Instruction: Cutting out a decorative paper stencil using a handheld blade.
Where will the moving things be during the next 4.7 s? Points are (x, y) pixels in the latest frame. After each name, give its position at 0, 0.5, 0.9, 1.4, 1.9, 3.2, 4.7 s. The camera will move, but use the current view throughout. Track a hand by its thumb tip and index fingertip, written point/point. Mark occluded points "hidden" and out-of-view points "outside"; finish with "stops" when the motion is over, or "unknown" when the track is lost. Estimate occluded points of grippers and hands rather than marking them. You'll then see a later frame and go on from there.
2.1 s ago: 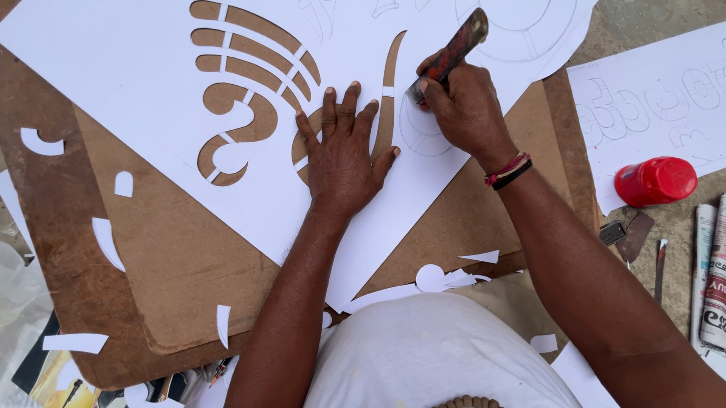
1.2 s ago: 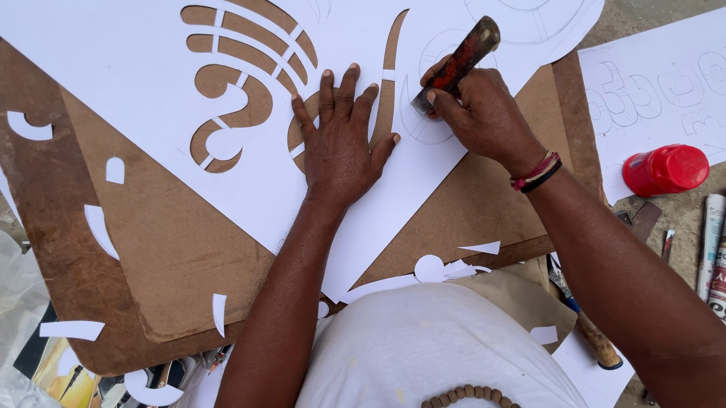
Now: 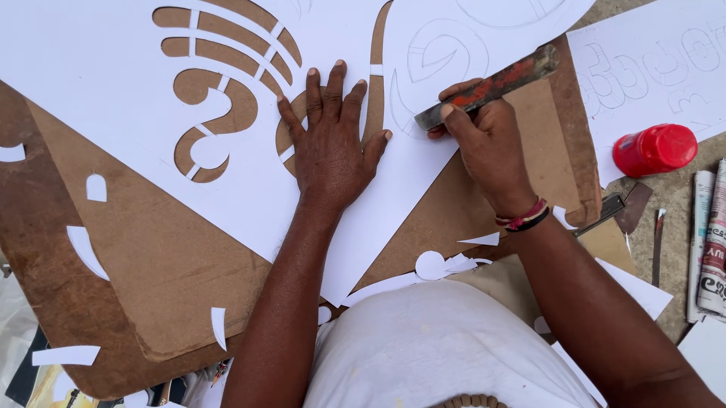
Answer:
cutting blade with red and black handle: (488, 88) (483, 97) (477, 107) (469, 113) (473, 111) (478, 119) hidden
left hand: (385, 139)/(356, 90) (395, 156)/(373, 97) (402, 161)/(384, 100) (401, 161)/(384, 98) (403, 162)/(387, 97) (371, 111)/(377, 106) outside
right hand: (448, 106)/(439, 101) (442, 109)/(436, 107) (436, 116)/(433, 112) (430, 125)/(425, 122) (437, 122)/(430, 120) (443, 118)/(438, 106) (437, 151)/(429, 142)

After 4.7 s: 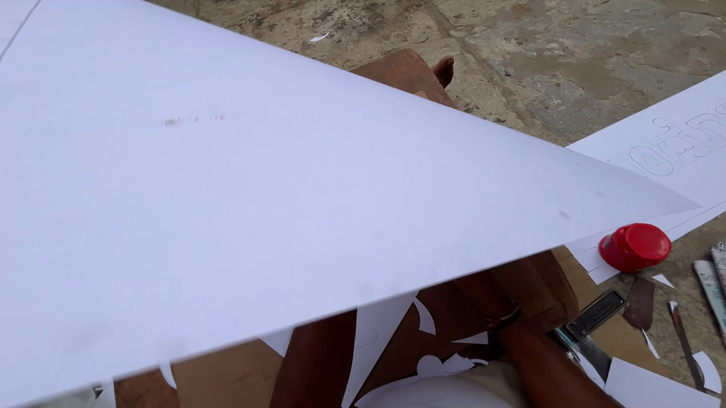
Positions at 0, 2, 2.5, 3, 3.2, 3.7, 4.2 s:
cutting blade with red and black handle: hidden hidden hidden (539, 234) (570, 270) (454, 277) (350, 264)
large white paper stencil sheet: (272, 193) (310, 196) (307, 194) (373, 178) (376, 189) (377, 220) (391, 224)
left hand: (395, 146)/(384, 130) (343, 272)/(350, 248) (336, 253)/(341, 228) (379, 315)/(346, 276) (349, 334)/(312, 289) (359, 334)/(319, 285) (355, 331)/(314, 285)

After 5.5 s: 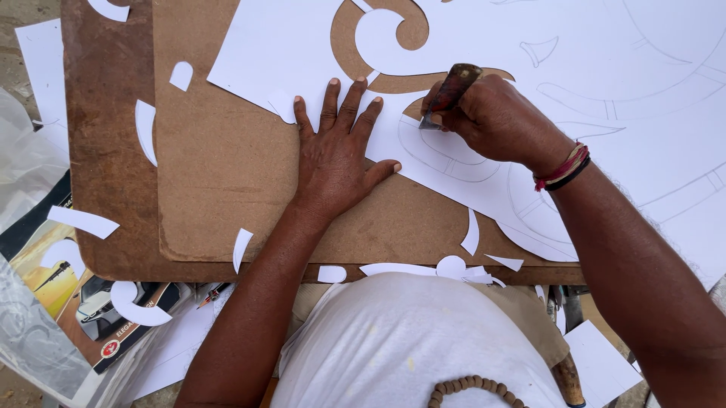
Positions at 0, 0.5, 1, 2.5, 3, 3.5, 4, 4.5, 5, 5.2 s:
cutting blade with red and black handle: (449, 94) (496, 100) (485, 101) (472, 100) (468, 99) (463, 100) (461, 108) (469, 118) (478, 124) (502, 109)
right hand: (438, 117)/(441, 125) (459, 116)/(452, 119) (451, 116)/(448, 112) (441, 120)/(438, 118) (439, 124)/(436, 120) (438, 129)/(437, 128) (445, 136)/(454, 143) (455, 145)/(468, 152) (467, 149)/(467, 147) (476, 140)/(468, 139)

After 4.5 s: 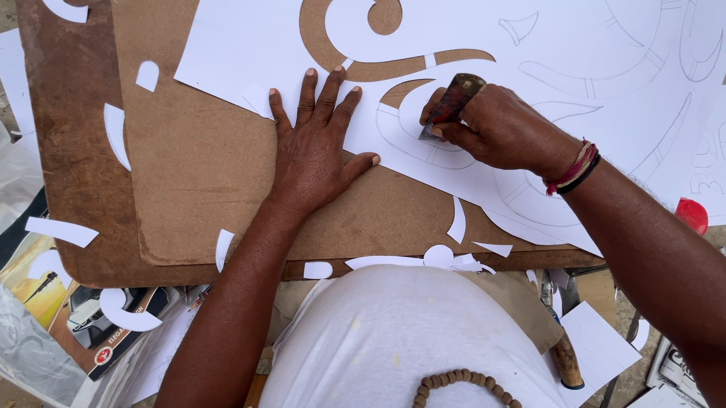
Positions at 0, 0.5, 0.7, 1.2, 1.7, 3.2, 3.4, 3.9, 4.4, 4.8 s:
cutting blade with red and black handle: (451, 104) (462, 110) (484, 94) (506, 135) (488, 147) (446, 85) (443, 88) (436, 90) (434, 94) (429, 99)
left hand: (378, 165)/(353, 93) (378, 163)/(353, 90) (379, 164)/(355, 91) (396, 174)/(362, 96) (396, 171)/(362, 97) (390, 167)/(362, 101) stops
right hand: (438, 133)/(452, 140) (451, 137)/(451, 135) (458, 128)/(451, 127) (465, 145)/(457, 147) (454, 159)/(446, 154) (407, 103)/(404, 104) (404, 105)/(399, 109) (402, 113)/(401, 110) (402, 120)/(402, 121) (404, 129)/(406, 134)

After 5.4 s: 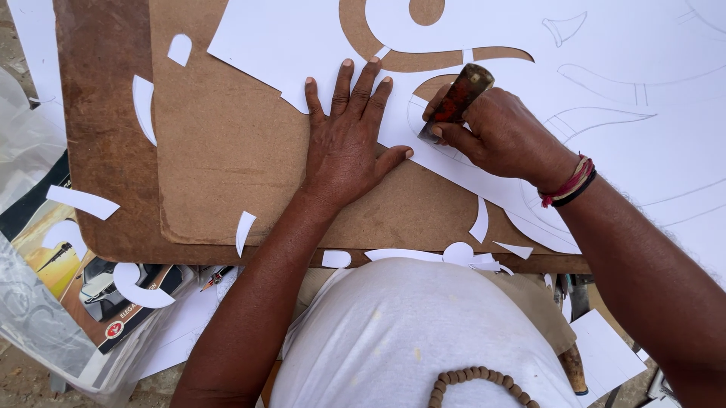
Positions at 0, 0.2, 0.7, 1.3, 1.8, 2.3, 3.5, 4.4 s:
cutting blade with red and black handle: (457, 100) (457, 107) (466, 119) (480, 128) (483, 187) (546, 146) (530, 147) (530, 152)
wide curved white paper cutout strip: hidden hidden hidden hidden hidden hidden (429, 131) (431, 73)
left hand: (411, 155)/(383, 83) (410, 156)/(383, 82) (408, 155)/(382, 81) (407, 155)/(383, 82) (402, 153)/(379, 78) (398, 152)/(376, 80) (427, 150)/(417, 99) (423, 86)/(410, 89)
right hand: (437, 132)/(441, 130) (442, 135)/(446, 132) (452, 143)/(451, 136) (469, 155)/(468, 150) (467, 177)/(457, 161) (491, 150)/(490, 140) (497, 148)/(483, 140) (495, 153)/(483, 142)

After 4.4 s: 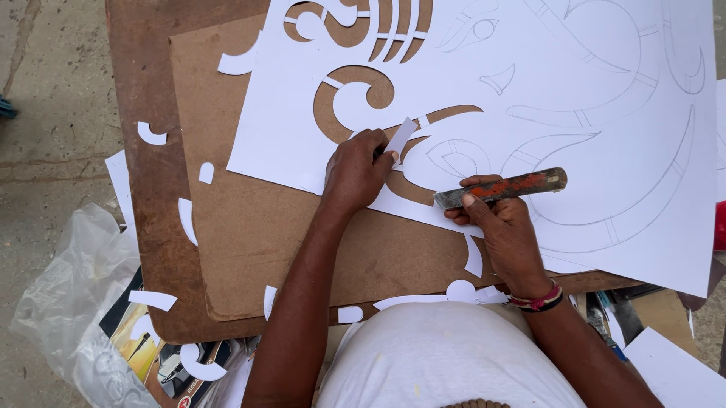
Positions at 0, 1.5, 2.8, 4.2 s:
cutting blade with red and black handle: (501, 188) (407, 156) (499, 178) outside
large white paper stencil sheet: (488, 108) (488, 108) (488, 108) (443, 114)
wide curved white paper cutout strip: (398, 139) (250, 187) stops
left hand: (393, 152)/(383, 156) (393, 212)/(368, 164) (434, 222)/(411, 166) (428, 224)/(408, 175)
right hand: (467, 196)/(458, 187) (400, 181)/(409, 188) (460, 186)/(460, 180) outside/(725, 226)

